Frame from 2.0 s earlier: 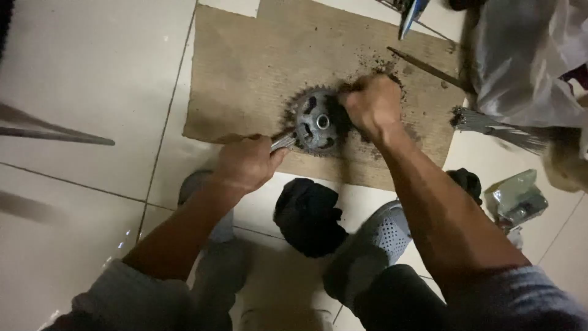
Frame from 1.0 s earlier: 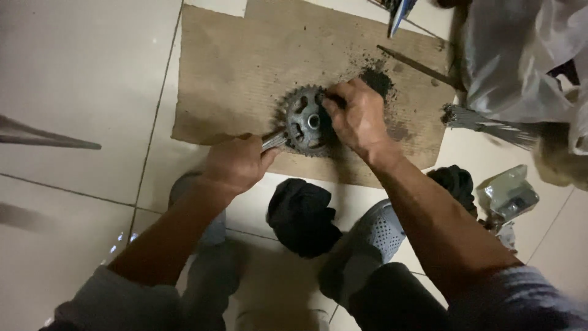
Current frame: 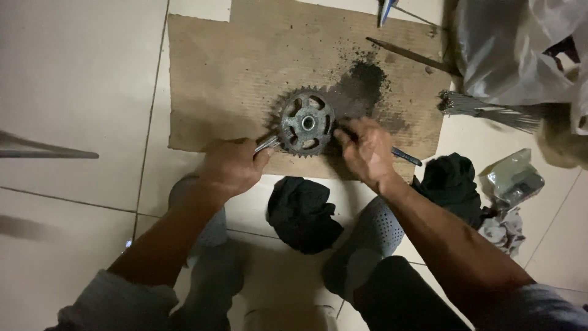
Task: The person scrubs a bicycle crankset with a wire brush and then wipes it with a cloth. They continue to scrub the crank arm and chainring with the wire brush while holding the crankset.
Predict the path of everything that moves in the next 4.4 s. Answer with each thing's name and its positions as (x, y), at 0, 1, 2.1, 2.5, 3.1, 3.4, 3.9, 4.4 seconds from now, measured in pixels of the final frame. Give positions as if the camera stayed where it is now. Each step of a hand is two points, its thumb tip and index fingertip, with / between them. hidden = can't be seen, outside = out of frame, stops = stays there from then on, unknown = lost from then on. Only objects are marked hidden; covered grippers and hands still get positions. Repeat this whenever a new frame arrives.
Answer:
small dark scrubbing cloth: (344, 131) (336, 128) (338, 116) (321, 132) (323, 119) (313, 116) (329, 115) (312, 115)
right hand: (337, 133)/(343, 130) (329, 131)/(334, 130) (330, 117)/(334, 113) (324, 148)/(326, 140) (316, 117)/(316, 117) (306, 113)/(310, 113) (318, 118)/(320, 117) (315, 130)/(319, 128)

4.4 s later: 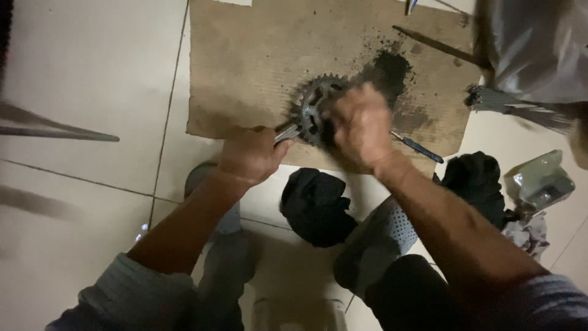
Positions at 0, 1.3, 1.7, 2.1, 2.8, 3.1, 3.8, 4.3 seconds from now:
small dark scrubbing cloth: (333, 107) (331, 113) (323, 123) (310, 126) (304, 133) (323, 94) (324, 124) (345, 86)
left hand: (291, 144)/(268, 150) (292, 148)/(269, 151) (292, 138)/(271, 155) (292, 137)/(272, 156) (293, 132)/(274, 149) (290, 125)/(272, 150) (289, 131)/(267, 156) (288, 132)/(267, 151)
right hand: (335, 122)/(339, 120) (322, 121)/(329, 122) (317, 127)/(324, 129) (307, 123)/(314, 126) (298, 134)/(309, 136) (314, 90)/(320, 83) (320, 133)/(321, 120) (333, 83)/(340, 82)

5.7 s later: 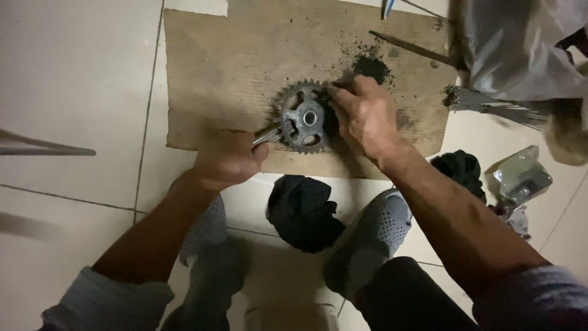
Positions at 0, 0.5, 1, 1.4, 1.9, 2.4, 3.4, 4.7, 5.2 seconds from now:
small dark scrubbing cloth: (331, 97) (315, 159) (316, 149) (320, 145) (290, 112) (313, 95) (308, 98) (302, 95) (323, 90)
left hand: (264, 154)/(260, 145) (273, 159)/(248, 165) (277, 158)/(253, 162) (276, 149)/(255, 170) (278, 151)/(254, 158) (274, 153)/(252, 161) (277, 145)/(253, 166) (270, 142)/(250, 158) (270, 144)/(250, 157)
right hand: (331, 99)/(329, 92) (313, 167)/(320, 168) (314, 156)/(318, 158) (314, 155)/(321, 158) (286, 111)/(295, 113) (309, 88)/(313, 91) (305, 93)/(307, 92) (300, 87)/(303, 91) (316, 85)/(322, 76)

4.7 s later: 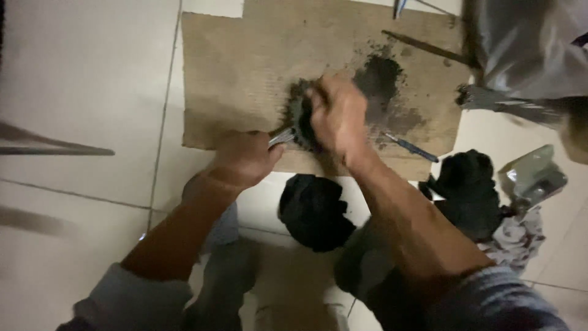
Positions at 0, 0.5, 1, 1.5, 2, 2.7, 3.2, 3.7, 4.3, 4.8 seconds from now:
metal bicycle crankset: (303, 120) (310, 119) (313, 126) (314, 125) (331, 126) (347, 98) (343, 100) (342, 101) (347, 116) (350, 108)
small dark scrubbing cloth: (313, 97) (335, 92) (343, 87) (384, 94) (438, 148) (356, 119) (382, 99) (383, 117) (361, 128) (338, 117)
left hand: (282, 143)/(262, 159) (282, 145)/(262, 158) (278, 152)/(257, 155) (282, 138)/(260, 149) (305, 147)/(283, 162) (325, 135)/(312, 135) (320, 138)/(314, 143) (319, 139)/(307, 139) (316, 148)/(303, 165) (323, 147)/(306, 167)
right hand: (311, 90)/(315, 94) (327, 87)/(333, 79) (345, 76)/(352, 66) (384, 78)/(384, 72) (429, 158)/(445, 129) (380, 133)/(366, 123) (359, 133)/(398, 87) (376, 142)/(384, 121) (369, 148)/(364, 122) (340, 142)/(339, 120)

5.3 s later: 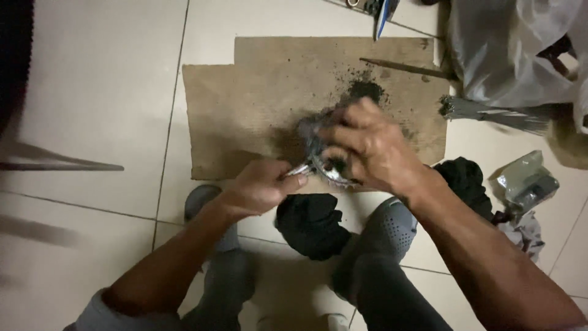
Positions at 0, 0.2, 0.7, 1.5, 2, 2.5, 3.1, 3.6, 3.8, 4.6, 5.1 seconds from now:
metal bicycle crankset: (331, 161) (343, 164) (322, 150) (315, 134) (318, 116) (327, 118) (313, 109) (308, 123) (309, 126) stops
small dark scrubbing cloth: (317, 131) (372, 82) (353, 104) (334, 129) (319, 140) (340, 142) (304, 161) (303, 164) (301, 177) (312, 161) (314, 156)
left hand: (304, 172)/(283, 191) (308, 189)/(289, 200) (297, 173)/(284, 192) (292, 180)/(292, 167) (300, 158)/(292, 161) (309, 166)/(301, 166) (286, 132)/(312, 158) (285, 149)/(300, 169) (288, 144)/(302, 166) (295, 159)/(305, 174) (286, 152)/(301, 175)
right hand: (322, 155)/(320, 141) (366, 102)/(375, 79) (352, 125)/(363, 100) (342, 152)/(340, 136) (319, 158)/(321, 139) (362, 168)/(346, 145) (308, 180)/(307, 156) (302, 186)/(305, 165) (297, 194)/(300, 166) (310, 172)/(302, 162) (316, 163)/(305, 151)

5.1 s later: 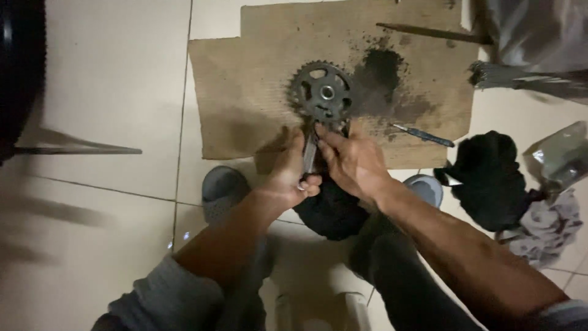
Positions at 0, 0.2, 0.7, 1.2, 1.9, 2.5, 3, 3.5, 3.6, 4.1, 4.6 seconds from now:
small dark scrubbing cloth: (326, 133) (321, 143) (327, 133) (319, 157) (322, 155) (324, 148) (323, 157) (320, 155) (323, 142) (321, 151) (323, 144)
left hand: (297, 130)/(313, 155) (304, 139)/(318, 155) (298, 130)/(314, 155) (290, 129)/(316, 154) (307, 134)/(323, 159) (307, 134)/(329, 151) (307, 142)/(325, 157) (304, 139)/(315, 159) (311, 137)/(328, 149) (305, 139)/(324, 155) (298, 136)/(326, 152)
right hand: (328, 141)/(316, 129) (320, 158)/(315, 142) (327, 144)/(316, 129) (320, 157)/(316, 154) (321, 177)/(315, 165) (325, 163)/(313, 150) (326, 178)/(315, 161) (321, 180)/(312, 160) (325, 162)/(316, 138) (324, 176)/(312, 157) (324, 164)/(314, 147)

